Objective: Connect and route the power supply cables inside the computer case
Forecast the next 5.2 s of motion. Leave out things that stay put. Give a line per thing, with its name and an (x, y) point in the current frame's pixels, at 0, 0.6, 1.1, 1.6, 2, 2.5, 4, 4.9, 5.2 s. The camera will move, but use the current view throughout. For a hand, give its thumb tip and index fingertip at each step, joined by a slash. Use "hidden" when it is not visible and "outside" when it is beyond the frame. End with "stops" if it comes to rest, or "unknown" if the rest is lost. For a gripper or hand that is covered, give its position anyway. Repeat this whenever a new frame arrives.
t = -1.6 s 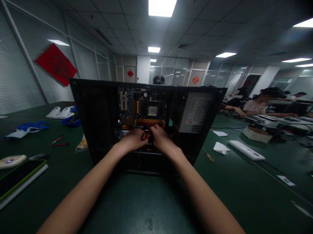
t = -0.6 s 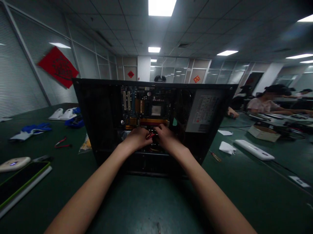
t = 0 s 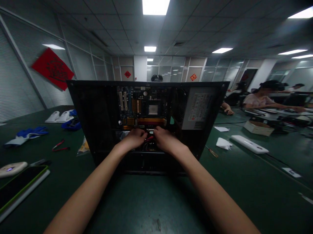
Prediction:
left hand: (147, 134)/(145, 140) (147, 134)/(145, 139) (148, 135)/(145, 138) (147, 134)/(144, 136) (149, 133)/(146, 139) (149, 134)/(144, 140) (152, 137)/(146, 140) stops
right hand: (157, 139)/(154, 137) (154, 141)/(150, 137) (154, 141)/(150, 137) (155, 141)/(152, 137) (157, 136)/(153, 134) (156, 134)/(154, 133) stops

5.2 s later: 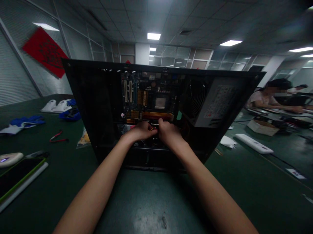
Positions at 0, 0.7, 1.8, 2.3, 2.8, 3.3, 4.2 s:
red, yellow and black power cable bundle: (154, 131) (155, 131) (157, 136) (160, 141) stops
left hand: (158, 132)/(151, 136) (157, 131)/(150, 134) (158, 140)/(152, 141) (159, 125)/(155, 130) (126, 142)/(121, 145) (133, 147)/(119, 148) (131, 152)/(126, 146)
right hand: (161, 130)/(160, 126) (163, 129)/(162, 125) (169, 152)/(170, 150) (170, 152)/(170, 148) (168, 151)/(172, 149) (168, 152)/(173, 150) (167, 157)/(177, 153)

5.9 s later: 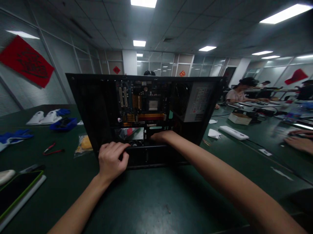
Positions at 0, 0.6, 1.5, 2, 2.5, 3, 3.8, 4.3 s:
red, yellow and black power cable bundle: (153, 138) (148, 125) (150, 135) (150, 132) stops
left hand: (125, 150)/(129, 147) (148, 123)/(154, 113) (147, 128)/(150, 128) (147, 128)/(149, 128) (147, 127)/(149, 127) (147, 128)/(150, 128) (146, 128)/(147, 126) (146, 128)/(146, 128)
right hand: (152, 143)/(151, 144) (154, 125)/(149, 120) (158, 129)/(156, 129) (158, 130)/(156, 130) (156, 128)/(152, 126) (154, 126)/(151, 127) (156, 128)/(154, 126) (156, 127)/(154, 127)

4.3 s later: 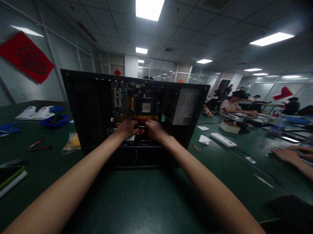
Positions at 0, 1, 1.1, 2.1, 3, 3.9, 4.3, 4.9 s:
left hand: (138, 130)/(138, 129) (137, 128)/(136, 131) (137, 127)/(136, 130) (140, 135)/(137, 133) (147, 126)/(143, 134) (142, 131)/(139, 137) stops

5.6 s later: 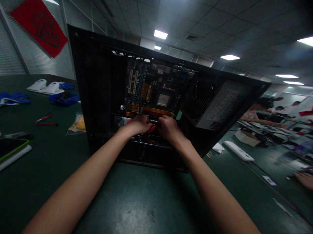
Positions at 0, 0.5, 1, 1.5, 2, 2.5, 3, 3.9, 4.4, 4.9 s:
left hand: (153, 125)/(149, 130) (154, 126)/(149, 131) (153, 126)/(149, 129) (159, 129)/(149, 130) (154, 131)/(148, 129) (156, 133)/(150, 135) (148, 127)/(152, 131) (151, 125)/(152, 125) (150, 124)/(151, 124) (149, 123)/(149, 124)
right hand: (159, 126)/(158, 125) (160, 125)/(158, 125) (160, 125)/(158, 125) (159, 124)/(158, 124) (166, 127)/(161, 124) (159, 131)/(152, 126) (158, 129)/(150, 123) (160, 129)/(157, 126) (161, 130)/(158, 127) (159, 131)/(157, 128)

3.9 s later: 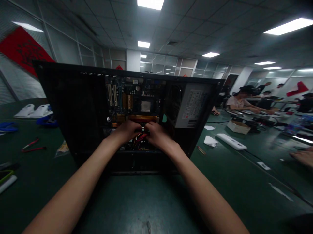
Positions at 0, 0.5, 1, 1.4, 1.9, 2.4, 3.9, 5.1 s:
left hand: (140, 133)/(142, 133) (139, 132)/(140, 131) (137, 132)/(138, 132) (137, 130)/(136, 131) (137, 130)/(136, 131) (141, 139)/(136, 135) (137, 134)/(139, 137) (138, 129)/(140, 126)
right hand: (149, 135)/(145, 133) (150, 136)/(146, 134) (149, 137)/(146, 135) (149, 132)/(145, 130) (146, 130)/(144, 129) (153, 132)/(148, 129) (143, 147)/(142, 147) (146, 131)/(138, 128)

